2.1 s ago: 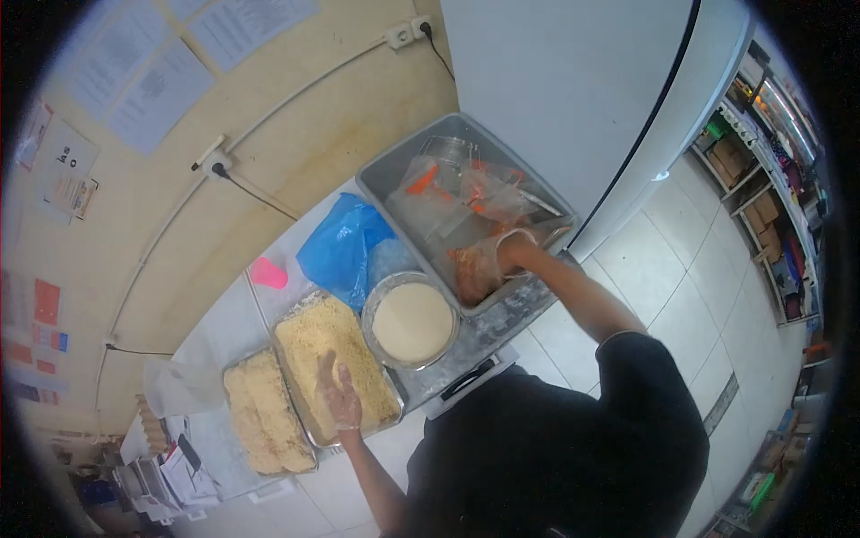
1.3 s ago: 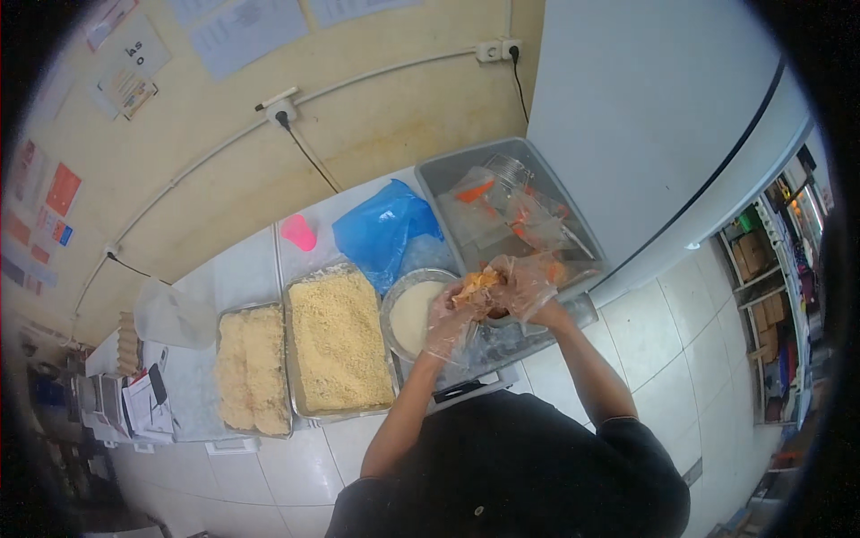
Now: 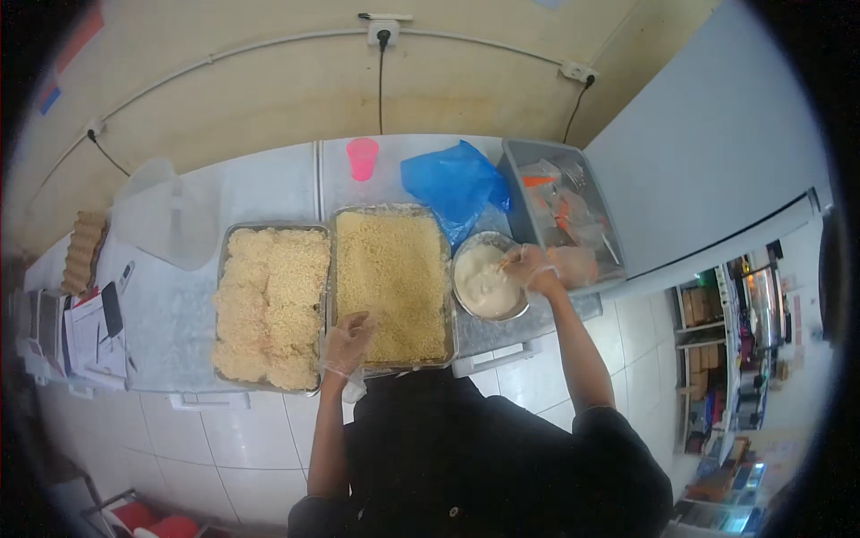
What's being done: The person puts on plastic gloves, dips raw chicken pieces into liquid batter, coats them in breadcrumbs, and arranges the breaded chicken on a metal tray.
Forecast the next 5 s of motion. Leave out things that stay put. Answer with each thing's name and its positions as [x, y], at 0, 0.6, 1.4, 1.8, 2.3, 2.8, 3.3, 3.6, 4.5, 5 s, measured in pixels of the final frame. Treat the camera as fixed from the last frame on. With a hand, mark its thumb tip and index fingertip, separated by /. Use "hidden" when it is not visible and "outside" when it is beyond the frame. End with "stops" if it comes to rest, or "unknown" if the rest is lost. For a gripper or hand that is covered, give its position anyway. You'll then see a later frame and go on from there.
chicken piece: [494, 273] [505, 271] [511, 274] [487, 236] [383, 291] [383, 291] [383, 290] [383, 290] [398, 272] [390, 261]
left hand: [371, 326]/[366, 316] [383, 326]/[375, 318] [383, 329]/[373, 322] [375, 332]/[363, 322] [368, 309]/[360, 271] [386, 324]/[372, 276] [391, 312]/[377, 289] [363, 326]/[346, 299] [393, 336]/[372, 307] [401, 302]/[403, 281]
right hand: [500, 271]/[503, 271] [523, 261]/[528, 257] [528, 262]/[534, 258] [503, 238]/[509, 229] [412, 293]/[407, 266] [416, 315]/[411, 276] [415, 304]/[411, 284] [392, 290]/[391, 285] [412, 300]/[421, 270] [406, 311]/[403, 279]

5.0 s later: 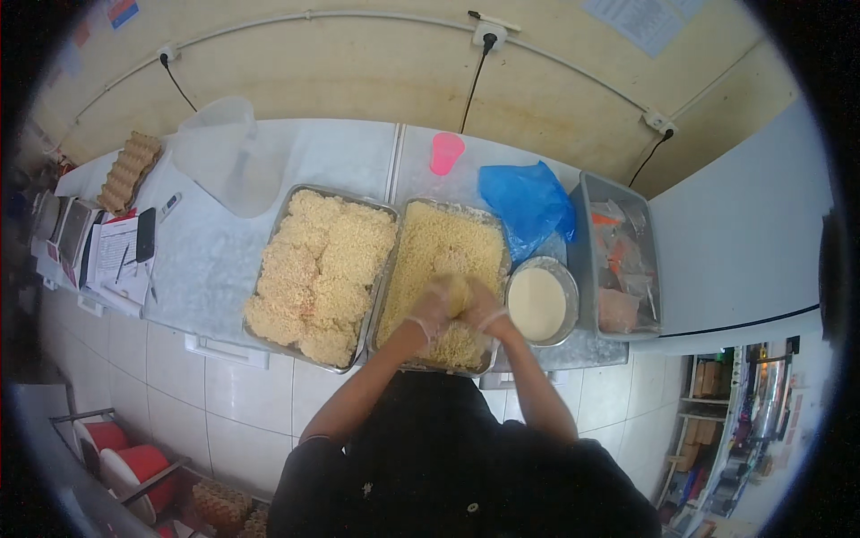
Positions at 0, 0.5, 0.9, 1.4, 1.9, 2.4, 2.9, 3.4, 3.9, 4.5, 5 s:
chicken piece: [453, 261] [454, 256] [462, 252] [372, 231] stops
chicken piece: hidden hidden hidden hidden hidden hidden hidden [664, 311] [598, 320] [576, 318] [560, 301]
left hand: [452, 304]/[460, 284] [423, 314]/[418, 310] [407, 335]/[401, 332] [377, 347]/[372, 342] [359, 344]/[351, 338] [325, 212]/[306, 202] [420, 244]/[409, 223] [551, 307]/[543, 286] [583, 333]/[581, 311] [550, 326]/[544, 311] [498, 325]/[492, 312]
right hand: [455, 314]/[459, 281] [444, 266]/[450, 259] [460, 264]/[466, 250] [395, 234]/[391, 214] [413, 236]/[405, 224] [631, 297]/[631, 289] [585, 321]/[587, 315] [647, 294]/[641, 290] [586, 317]/[580, 308] [576, 304]/[569, 306] [552, 299]/[551, 294]

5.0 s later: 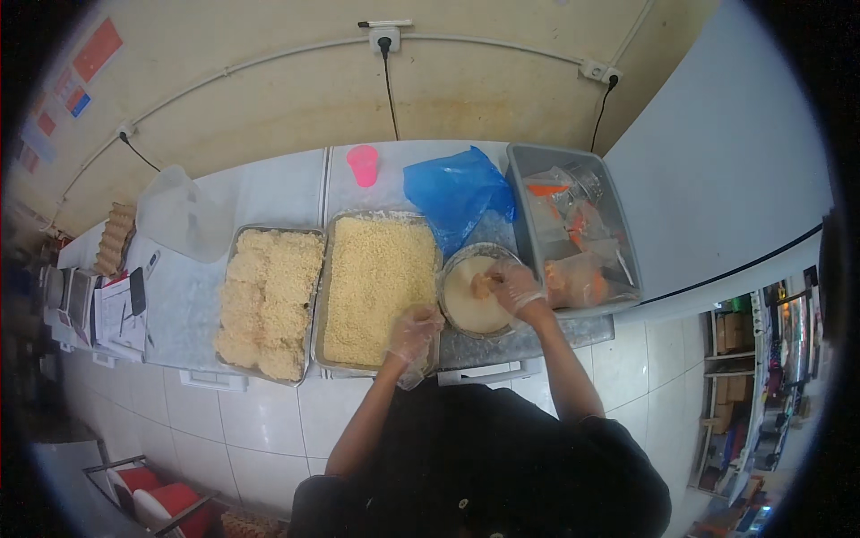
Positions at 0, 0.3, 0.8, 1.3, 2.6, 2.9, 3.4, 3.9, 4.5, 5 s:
chicken piece: [485, 285] [466, 289] [495, 288] [506, 266] [363, 293] [363, 293] [375, 285] [384, 280] [388, 271] [395, 266]
left hand: [438, 320]/[433, 308] [402, 324]/[399, 310] [390, 323]/[388, 309] [396, 352]/[397, 337] [367, 312]/[359, 270] [378, 322]/[369, 282] [380, 333]/[374, 303] [347, 326]/[345, 319] [362, 325]/[352, 317] [393, 327]/[384, 306]
right hand: [488, 284]/[488, 279] [466, 302]/[462, 296] [501, 286]/[507, 283] [523, 263]/[527, 257] [407, 302]/[404, 269] [401, 313]/[406, 273] [390, 323]/[393, 308] [380, 279]/[383, 277] [382, 279]/[393, 261] [391, 337]/[397, 304]

